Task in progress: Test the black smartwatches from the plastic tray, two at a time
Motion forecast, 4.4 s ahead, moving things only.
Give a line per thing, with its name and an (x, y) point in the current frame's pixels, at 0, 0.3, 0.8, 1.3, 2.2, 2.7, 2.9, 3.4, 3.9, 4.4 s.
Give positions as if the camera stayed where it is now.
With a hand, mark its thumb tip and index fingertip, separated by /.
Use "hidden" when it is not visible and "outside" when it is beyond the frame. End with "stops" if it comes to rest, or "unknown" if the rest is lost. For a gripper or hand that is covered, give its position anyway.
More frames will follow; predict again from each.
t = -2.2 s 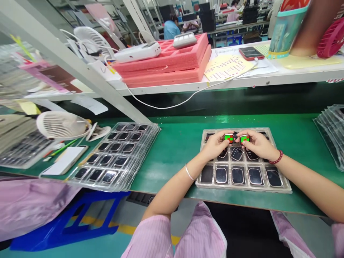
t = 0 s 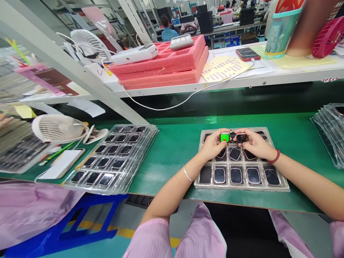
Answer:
right hand: (242, 146)/(234, 135) (242, 146)/(234, 135) (242, 145)/(233, 136) (239, 143)/(237, 126) (239, 144)/(237, 131) (240, 144)/(236, 137) stops

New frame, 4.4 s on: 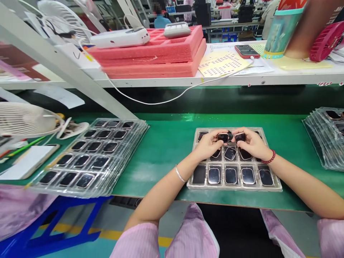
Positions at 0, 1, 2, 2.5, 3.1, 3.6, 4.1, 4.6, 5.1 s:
left hand: (224, 143)/(228, 133) (223, 141)/(223, 127) unknown

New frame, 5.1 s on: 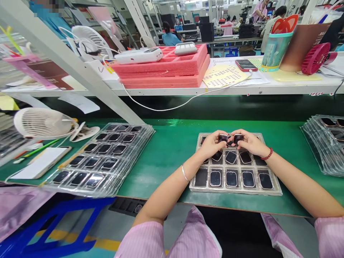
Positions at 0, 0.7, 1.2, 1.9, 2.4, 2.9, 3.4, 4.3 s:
black smartwatch: (239, 138) (239, 139) (238, 136) (232, 142) (232, 143) (234, 139) (235, 140) (239, 136)
left hand: (227, 144)/(227, 137) (226, 140)/(225, 128) (228, 139)/(227, 130) (230, 143)/(229, 132) (229, 143)/(228, 132) (230, 143)/(228, 134) (227, 139)/(226, 132) (225, 138)/(224, 128)
right hand: (237, 145)/(231, 136) (237, 141)/(234, 131) (238, 137)/(233, 126) (234, 146)/(229, 138) (232, 147)/(228, 138) (232, 147)/(227, 139) (232, 145)/(227, 138) (237, 141)/(231, 130)

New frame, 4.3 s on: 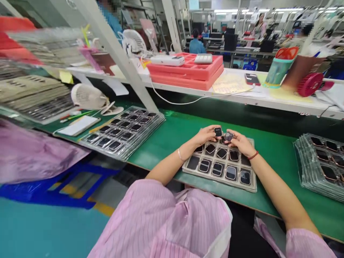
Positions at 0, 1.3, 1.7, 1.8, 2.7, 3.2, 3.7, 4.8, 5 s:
black smartwatch: (218, 132) (209, 138) (193, 164) (193, 165) hidden hidden (192, 164) stops
black smartwatch: (229, 136) (240, 146) (246, 159) hidden hidden hidden (244, 160) stops
black smartwatch: (205, 166) (205, 166) (205, 166) (205, 166) (202, 168) (201, 168) (202, 150) (217, 136) (220, 140)
black smartwatch: (217, 169) (217, 169) (217, 169) (217, 169) (220, 171) (219, 171) (221, 162) (227, 136) (226, 140)
left hand: (218, 136)/(220, 128) (209, 138)/(213, 135) (194, 162)/(198, 161) (198, 163)/(202, 160) (203, 169)/(200, 167) (202, 169)/(199, 167) (206, 150)/(203, 146) (217, 138)/(221, 130) (219, 141)/(221, 133)
right hand: (228, 141)/(225, 131) (237, 144)/(238, 144) (240, 158)/(239, 159) (230, 163)/(229, 163) (219, 171)/(219, 171) (218, 171)/(219, 171) (219, 163)/(221, 161) (227, 138)/(227, 129) (226, 142)/(225, 135)

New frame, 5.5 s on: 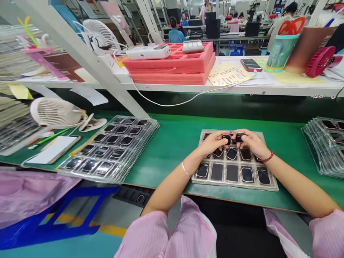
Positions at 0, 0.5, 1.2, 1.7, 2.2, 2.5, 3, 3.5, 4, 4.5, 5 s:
right hand: (239, 136)/(234, 133) (237, 139)/(233, 135) (235, 142)/(231, 137) (235, 141)/(231, 137) (236, 139)/(232, 137) (237, 144)/(232, 134) (239, 145)/(232, 134) (238, 144)/(232, 135) (238, 145)/(232, 135) (239, 145)/(233, 133) (236, 144)/(232, 135)

